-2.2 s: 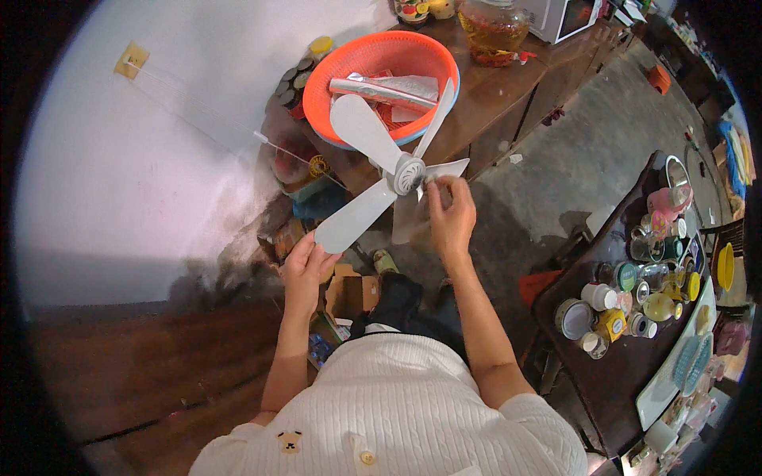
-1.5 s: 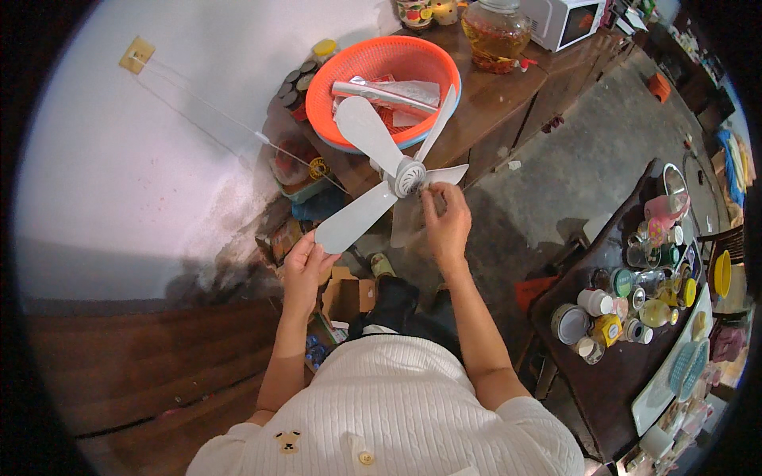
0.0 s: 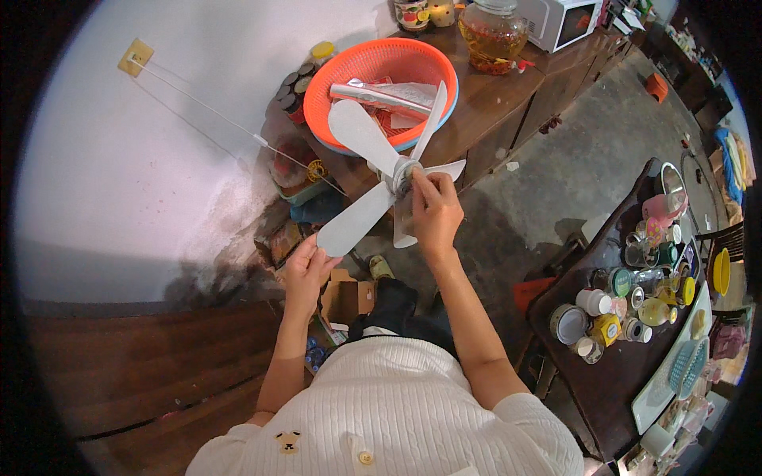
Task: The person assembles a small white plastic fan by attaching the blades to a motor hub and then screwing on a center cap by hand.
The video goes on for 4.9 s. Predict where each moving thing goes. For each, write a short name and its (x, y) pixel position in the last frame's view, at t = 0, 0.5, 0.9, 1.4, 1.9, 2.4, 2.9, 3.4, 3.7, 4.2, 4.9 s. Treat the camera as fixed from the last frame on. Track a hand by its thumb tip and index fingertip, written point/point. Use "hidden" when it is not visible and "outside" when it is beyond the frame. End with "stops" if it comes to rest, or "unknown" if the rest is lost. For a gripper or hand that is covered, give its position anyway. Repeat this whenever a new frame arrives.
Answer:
small gray cloth: (412, 174) (402, 179) (407, 177) (413, 202) (407, 190) (404, 174) (418, 199) (407, 184) (420, 194) (410, 180) (400, 182)
right hand: (416, 186)/(415, 171) (408, 193)/(404, 176) (412, 187)/(412, 171) (415, 211)/(415, 199) (406, 199)/(407, 190) (403, 180)/(406, 170) (413, 203)/(418, 198) (405, 193)/(409, 184) (417, 199)/(421, 192) (406, 189)/(410, 181) (397, 194)/(400, 183)

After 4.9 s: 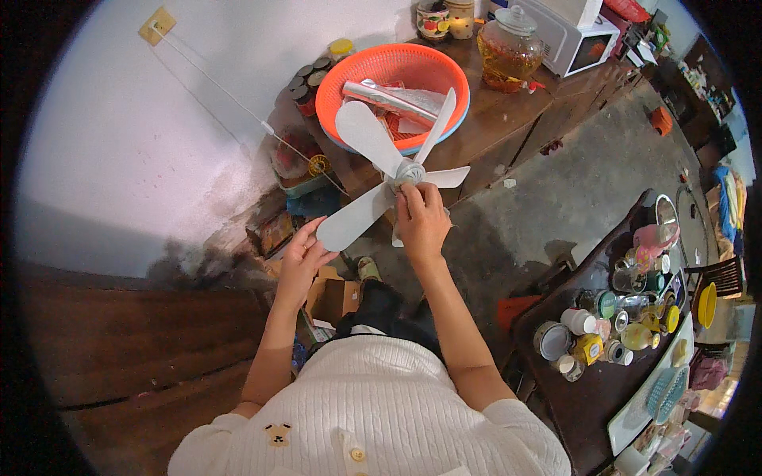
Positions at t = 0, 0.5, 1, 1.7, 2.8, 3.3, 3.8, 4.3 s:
small gray cloth: (404, 186) (412, 184) (427, 181) (423, 189) (417, 188) (405, 200) (408, 196) (407, 192)
left hand: (322, 237)/(328, 222) (370, 204)/(359, 167) (393, 188)/(386, 171) (387, 184)/(382, 170) stops
right hand: (399, 197)/(403, 187) (414, 192)/(418, 184) (425, 182)/(429, 178) (421, 192)/(424, 190) (415, 191)/(421, 187) (396, 209)/(401, 204) (404, 206)/(406, 200) (401, 202)/(403, 196)

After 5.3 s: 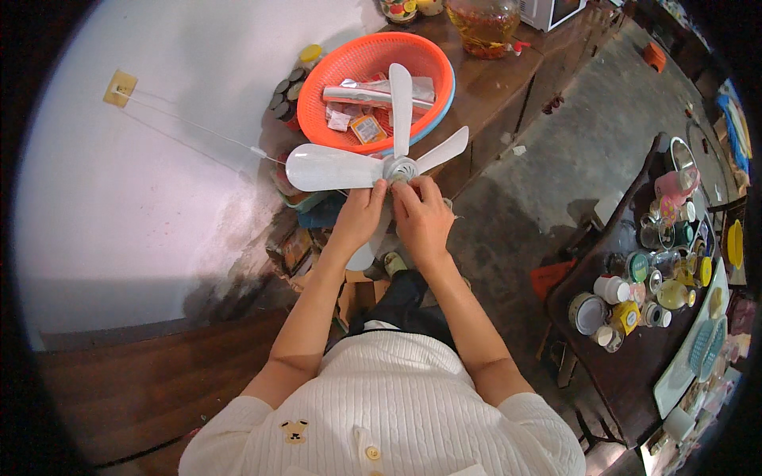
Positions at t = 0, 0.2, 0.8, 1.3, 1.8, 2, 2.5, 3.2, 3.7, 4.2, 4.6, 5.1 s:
small gray cloth: (400, 180) (403, 162) (400, 178) (403, 183) (407, 160) (411, 169) (401, 176) (410, 191) (429, 166) (417, 183) (412, 182) (422, 162)
right hand: (396, 192)/(397, 186) (409, 170)/(410, 162) (401, 185)/(403, 179) (405, 192)/(407, 186) (414, 160)/(415, 155) (415, 171)/(417, 165) (402, 184)/(404, 178) (405, 205)/(408, 199) (427, 163)/(429, 160) (417, 187)/(419, 182) (412, 187)/(416, 182) (420, 162)/(423, 159)

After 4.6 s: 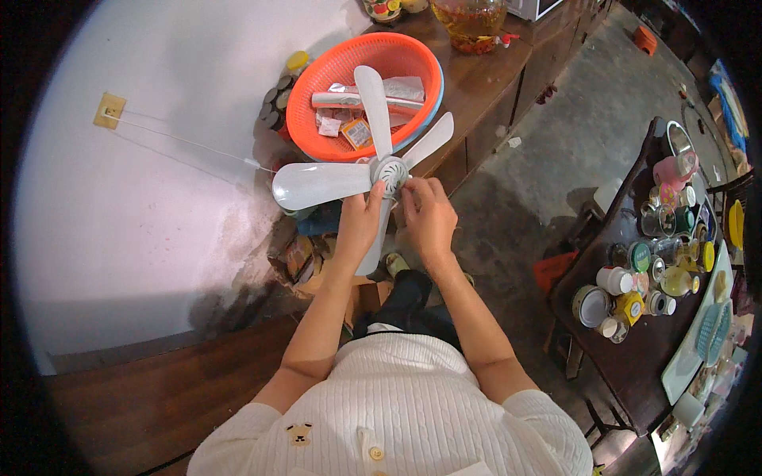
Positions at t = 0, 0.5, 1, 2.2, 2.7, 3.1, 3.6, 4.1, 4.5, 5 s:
small gray cloth: (406, 186) (414, 164) (408, 173) (408, 180) (403, 165) (407, 182) (397, 164) (399, 163) (397, 174) (390, 178)
right hand: (406, 191)/(410, 185) (412, 165)/(415, 161) (407, 173)/(410, 169) (409, 185)/(411, 181) (406, 165)/(406, 160) (409, 184)/(410, 177) (402, 167)/(404, 162) (403, 166)/(406, 161) (399, 178)/(400, 171) (393, 183)/(394, 177)

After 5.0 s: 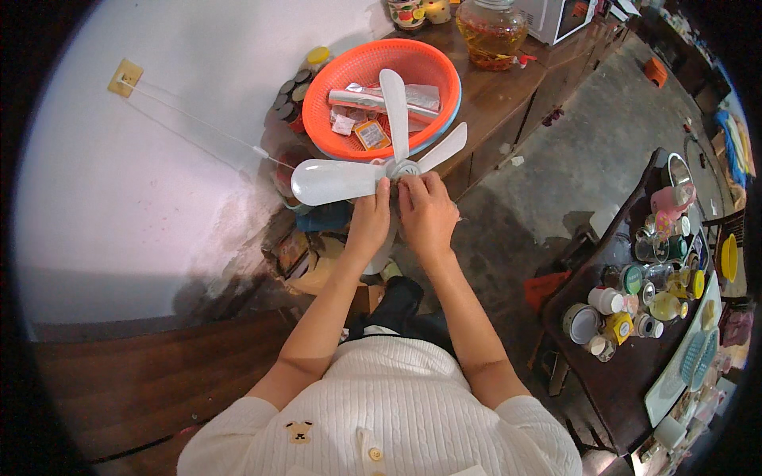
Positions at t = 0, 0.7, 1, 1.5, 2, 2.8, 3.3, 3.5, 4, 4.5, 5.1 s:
small gray cloth: (402, 180) (411, 193) (427, 180) (411, 192) (410, 191) (410, 187) (407, 182) (418, 172) (409, 191) (413, 166) (407, 191)
right hand: (405, 186)/(406, 180) (413, 199)/(413, 193) (428, 179)/(431, 174) (411, 197)/(415, 192) (410, 199)/(413, 193) (410, 195)/(411, 189) (407, 188)/(410, 183) (422, 166)/(425, 161) (406, 201)/(407, 196) (413, 170)/(416, 166) (406, 199)/(407, 193)

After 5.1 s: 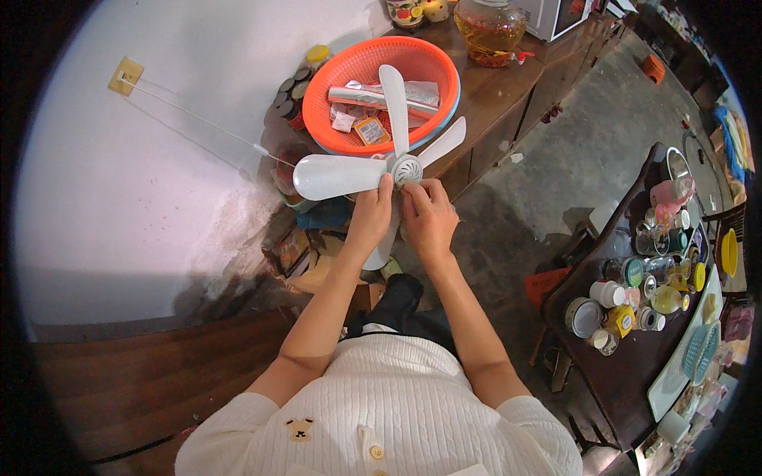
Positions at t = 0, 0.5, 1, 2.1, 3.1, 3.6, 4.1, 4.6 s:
small gray cloth: (407, 184) (409, 162) (407, 185) (404, 172) (406, 171) (427, 181) (437, 168) (399, 162)
right hand: (406, 193)/(407, 187) (410, 171)/(414, 166) (407, 196)/(408, 189) (403, 181)/(405, 175) (410, 175)/(413, 169) (420, 183)/(424, 177) (431, 167)/(435, 164) (401, 171)/(402, 163)

